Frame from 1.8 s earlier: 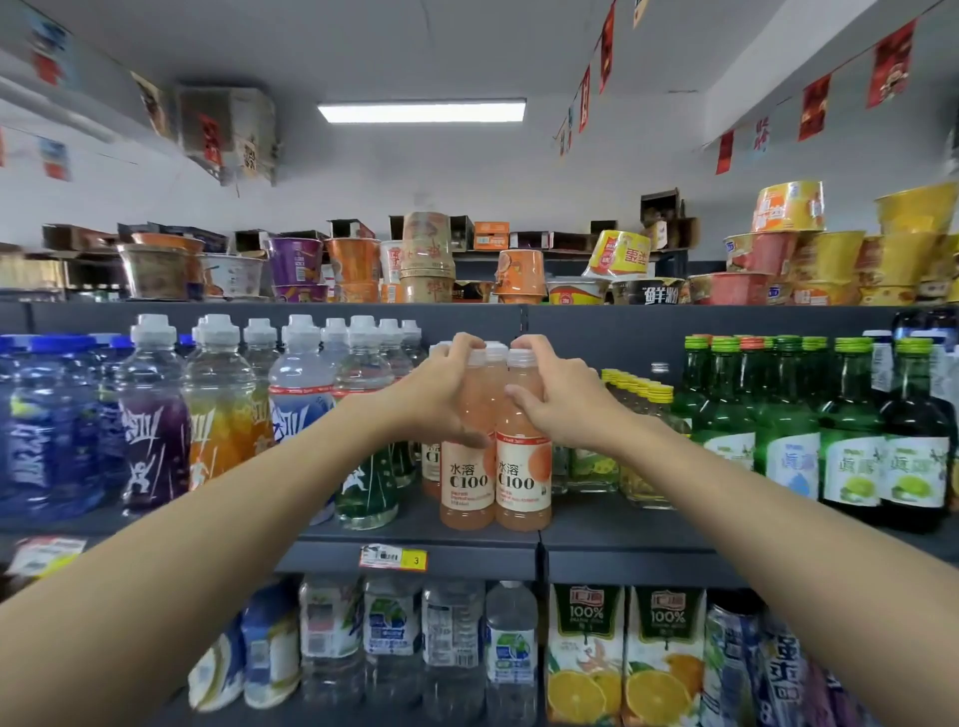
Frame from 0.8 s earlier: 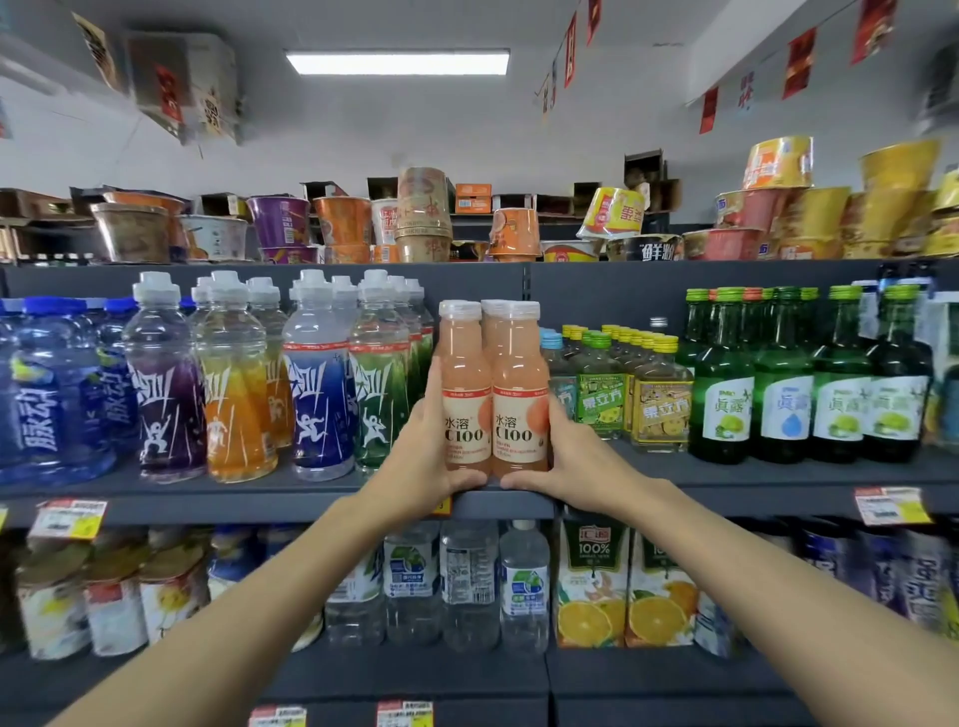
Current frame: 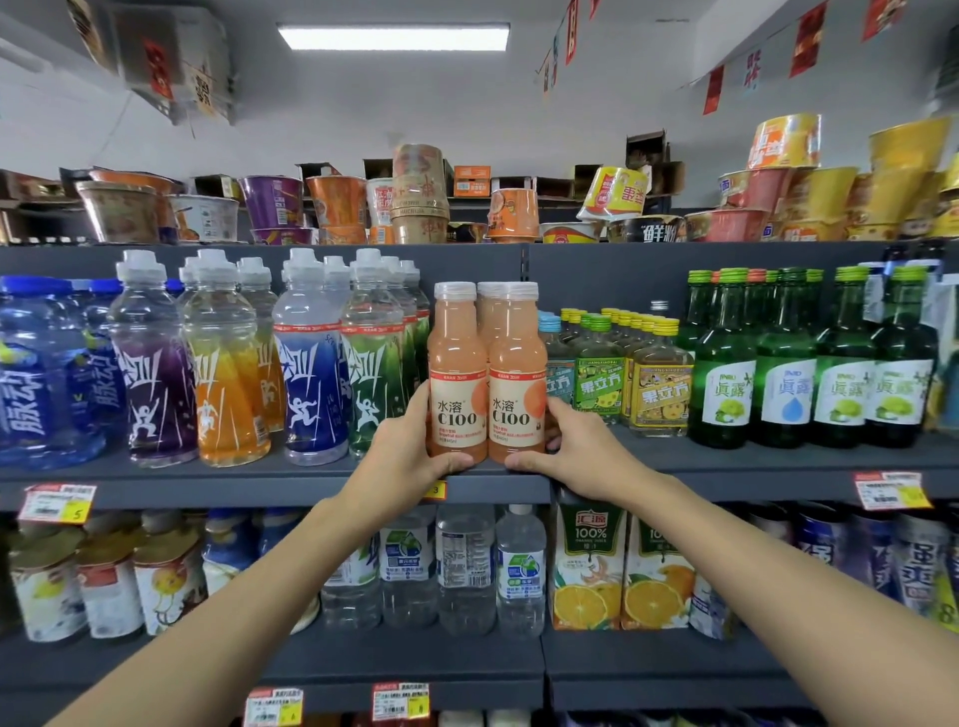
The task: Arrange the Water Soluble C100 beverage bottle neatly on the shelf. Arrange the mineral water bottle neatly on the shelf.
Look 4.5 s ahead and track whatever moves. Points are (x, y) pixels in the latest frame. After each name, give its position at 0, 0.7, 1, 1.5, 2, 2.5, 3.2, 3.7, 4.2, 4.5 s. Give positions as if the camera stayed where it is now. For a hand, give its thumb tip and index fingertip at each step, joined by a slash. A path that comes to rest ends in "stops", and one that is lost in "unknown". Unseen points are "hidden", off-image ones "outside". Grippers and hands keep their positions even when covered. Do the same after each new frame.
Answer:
small clear water bottle with blue label: (520, 571) (520, 571) (520, 571) (520, 571) (520, 571) (519, 561) (541, 584) (554, 582) (549, 582) (546, 587)
large clear water bottle with blue label: (465, 559) (465, 559) (465, 559) (465, 559) (465, 559) (464, 552) (466, 555) (471, 561) (475, 576) (475, 575)
left hand: (474, 460)/(446, 379) (474, 463)/(445, 382) (475, 463)/(445, 382) (457, 469)/(425, 428) (470, 629)/(443, 595) (490, 610)/(435, 583) (502, 603)/(435, 590) (501, 619)/(438, 592) (485, 646)/(460, 584) (481, 648)/(460, 584)
right hand: (504, 461)/(521, 409) (503, 457)/(520, 407) (504, 457)/(523, 406) (529, 456)/(558, 430) (514, 612)/(543, 581) (498, 588)/(549, 589) (522, 623)/(562, 607) (524, 622)/(577, 594) (522, 629)/(572, 606) (526, 641)/(570, 608)

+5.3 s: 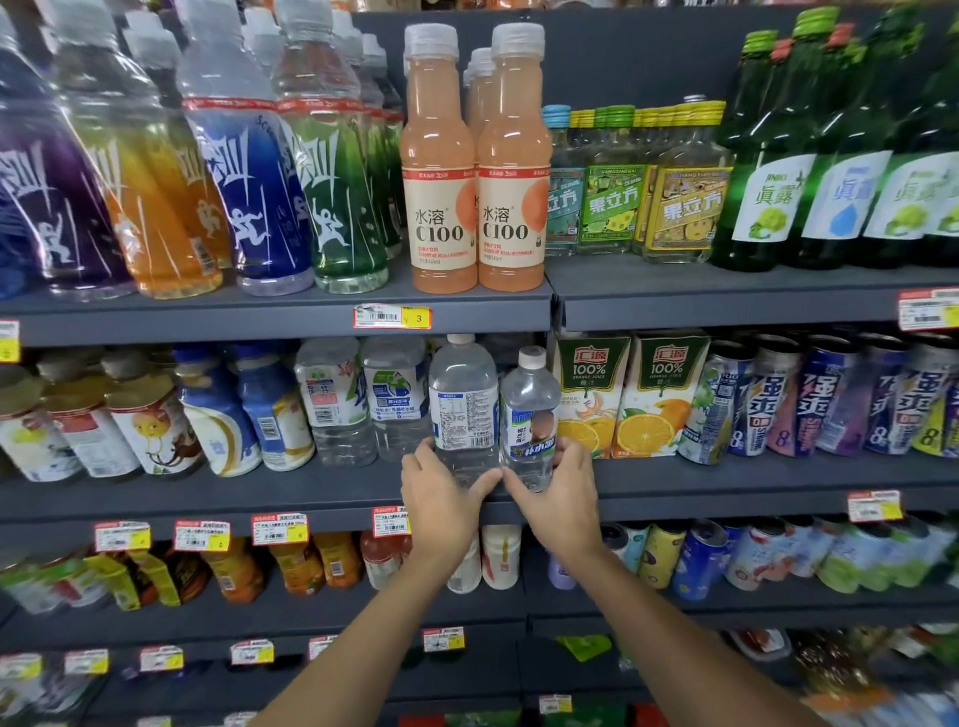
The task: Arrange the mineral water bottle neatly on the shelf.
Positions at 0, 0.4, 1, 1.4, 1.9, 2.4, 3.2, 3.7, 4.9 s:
left hand: (501, 468)/(427, 441) (486, 478)/(449, 425) (492, 466)/(420, 444) (496, 478)/(435, 452) (474, 493)/(450, 433) (472, 490)/(444, 430) (471, 490)/(446, 428) (455, 480)/(423, 431) (353, 436)/(301, 427)
right hand: (504, 468)/(555, 440) (506, 469)/(557, 440) (506, 470)/(556, 440) (504, 483)/(553, 441) (517, 489)/(543, 465) (515, 489)/(549, 463) (518, 486)/(553, 475) (516, 486)/(556, 458) (376, 442)/(434, 437)

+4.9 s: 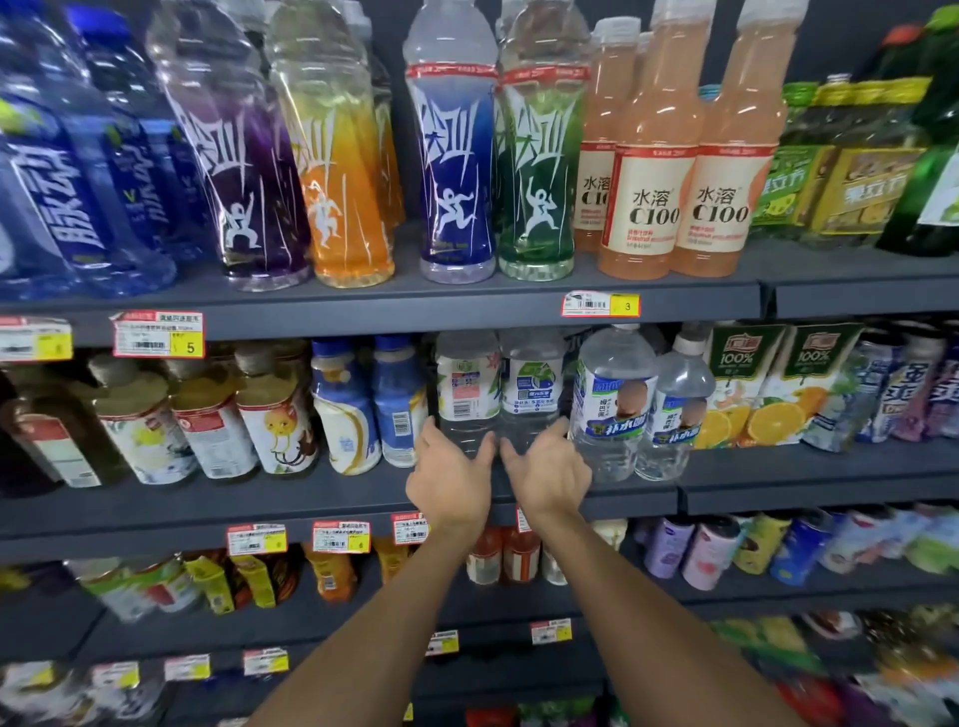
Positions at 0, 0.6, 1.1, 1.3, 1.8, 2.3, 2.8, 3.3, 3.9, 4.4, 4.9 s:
large clear water bottle with blue label: (532, 387) (532, 386) (528, 389) (527, 394) (525, 392) (522, 398) (523, 397) (526, 404) (533, 409) stops
clear water bottle with green and white label: (468, 390) (469, 388) (464, 390) (459, 396) (453, 407) (449, 409) (449, 409) (450, 408) (451, 408) (456, 418) (458, 413)
left hand: (488, 430)/(427, 422) (494, 402)/(438, 414) (492, 404)/(440, 417) (490, 411)/(432, 419) (485, 421)/(421, 422) (478, 425)/(410, 416) (477, 425)/(409, 414) (486, 464)/(412, 438) (492, 465)/(429, 435) (482, 508)/(429, 436) (477, 501)/(439, 426)
right hand: (506, 436)/(562, 429) (510, 409)/(576, 403) (504, 415)/(560, 419) (515, 425)/(560, 426) (499, 417)/(552, 422) (512, 431)/(570, 409) (499, 429)/(561, 418) (494, 452)/(563, 446) (507, 466)/(571, 452) (521, 486)/(573, 443) (534, 489)/(576, 466)

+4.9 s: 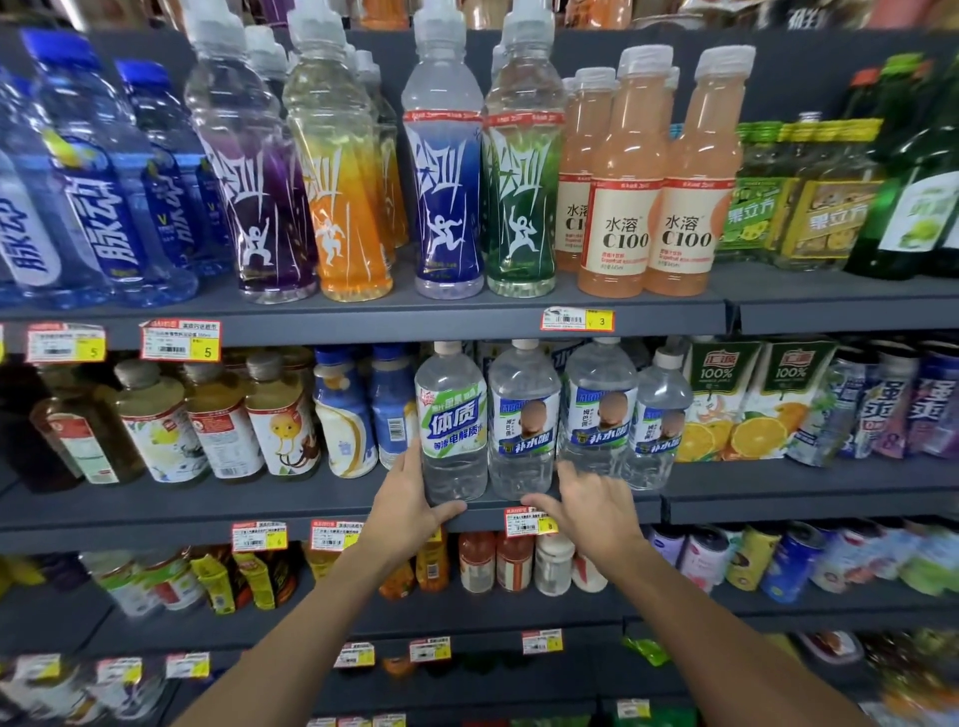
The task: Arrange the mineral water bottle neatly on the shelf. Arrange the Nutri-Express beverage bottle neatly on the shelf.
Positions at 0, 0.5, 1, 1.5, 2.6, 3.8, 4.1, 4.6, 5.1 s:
blue and cream Nutri-Express bottle: (394, 405) (394, 405) (394, 405) (394, 405) (394, 405) (393, 410) (393, 410) (387, 420) (380, 427)
left hand: (468, 505)/(434, 434) (464, 498)/(439, 431) (466, 501)/(441, 425) (468, 497)/(439, 420) (470, 493)/(441, 422) (356, 447)/(326, 436) (352, 448)/(327, 436) (344, 462)/(328, 457) (350, 461)/(311, 448)
right hand: (522, 495)/(564, 475) (522, 491)/(563, 490) (517, 493)/(566, 492) (516, 496)/(563, 489) (517, 491)/(564, 489) (377, 449)/(423, 437) (381, 444)/(410, 447) (376, 470)/(411, 459) (356, 482)/(415, 461)

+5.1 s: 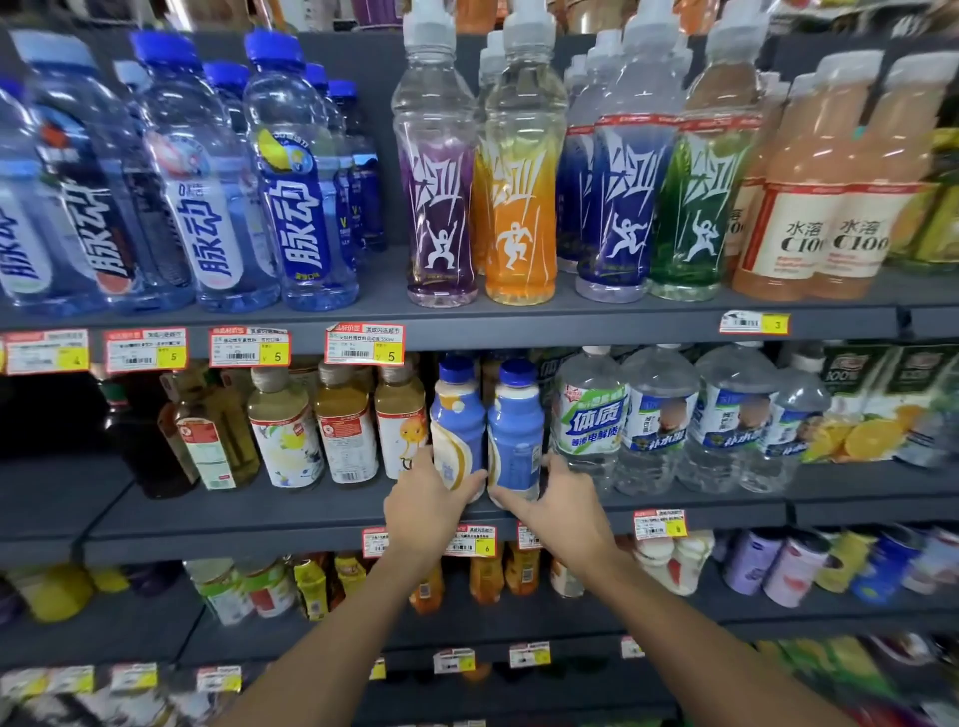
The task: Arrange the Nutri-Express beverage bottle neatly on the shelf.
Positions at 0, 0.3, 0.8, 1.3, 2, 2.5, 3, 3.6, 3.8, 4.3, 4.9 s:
left hand: (482, 465)/(433, 452) (476, 473)/(436, 474) (472, 476)/(427, 474) (468, 492)/(432, 450) (477, 481)/(435, 471) (478, 487)/(437, 457) (479, 494)/(436, 465) (479, 501)/(439, 479) (480, 502)/(437, 479) (470, 503)/(432, 482) (468, 500)/(435, 482)
right hand: (495, 486)/(539, 464) (498, 478)/(532, 467) (510, 481)/(524, 460) (490, 480)/(546, 477) (505, 473)/(531, 470) (512, 475)/(537, 465) (506, 487)/(543, 478) (513, 500)/(550, 494) (515, 502)/(549, 491) stops

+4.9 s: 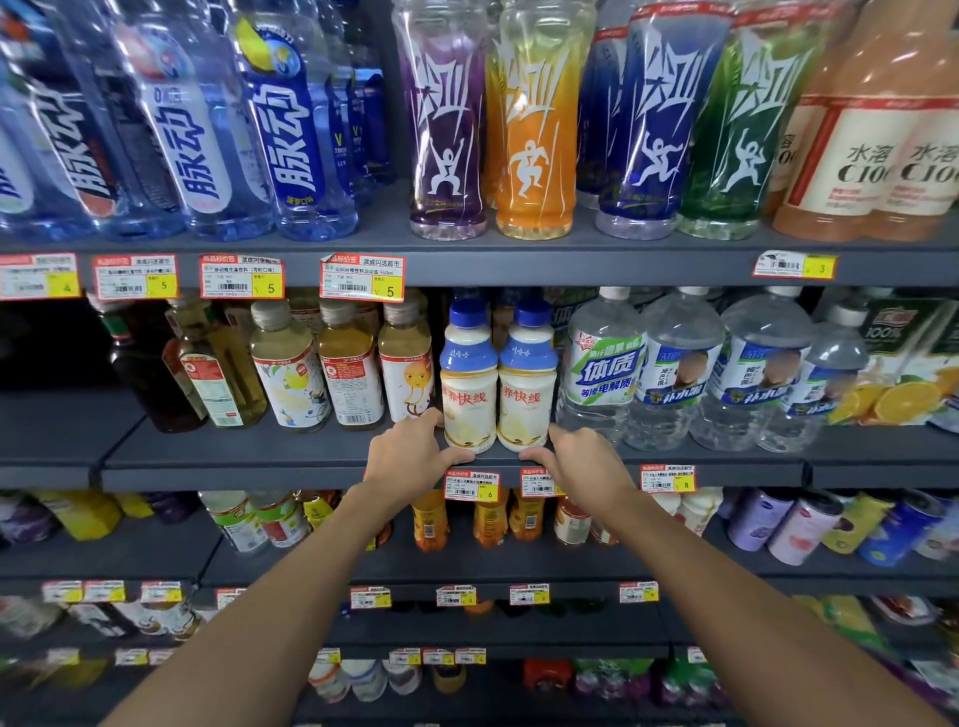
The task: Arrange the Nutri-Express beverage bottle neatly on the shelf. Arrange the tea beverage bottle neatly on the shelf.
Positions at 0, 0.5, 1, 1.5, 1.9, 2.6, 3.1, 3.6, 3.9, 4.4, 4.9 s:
amber tea bottle with red and white label: (349, 366) (349, 366) (349, 366) (349, 366) (354, 368) (356, 370) (341, 378) (331, 387) (337, 385) (341, 385) (349, 384)
amber tea bottle with cartoon fruit label: (406, 364) (406, 364) (406, 364) (406, 364) (404, 369) (407, 376) (394, 383) (393, 386) (391, 384) (400, 383) (405, 384)
left hand: (473, 447)/(440, 428) (475, 446)/(440, 435) (475, 445)/(444, 421) (350, 406)/(337, 409) (367, 402)/(330, 408) (375, 401)/(340, 398) (357, 416)/(321, 395) (335, 429)/(306, 403) (366, 431)/(311, 408) (360, 438)/(322, 395) (358, 455)/(341, 406)
right hand: (521, 448)/(551, 438) (540, 481)/(542, 464) (524, 449)/(552, 456) (395, 429)/(429, 419) (378, 401)/(426, 410) (384, 419)/(434, 417) (382, 426)/(429, 419) (375, 427)/(422, 416) (380, 437)/(419, 417) (384, 436)/(432, 420) (398, 448)/(435, 436)

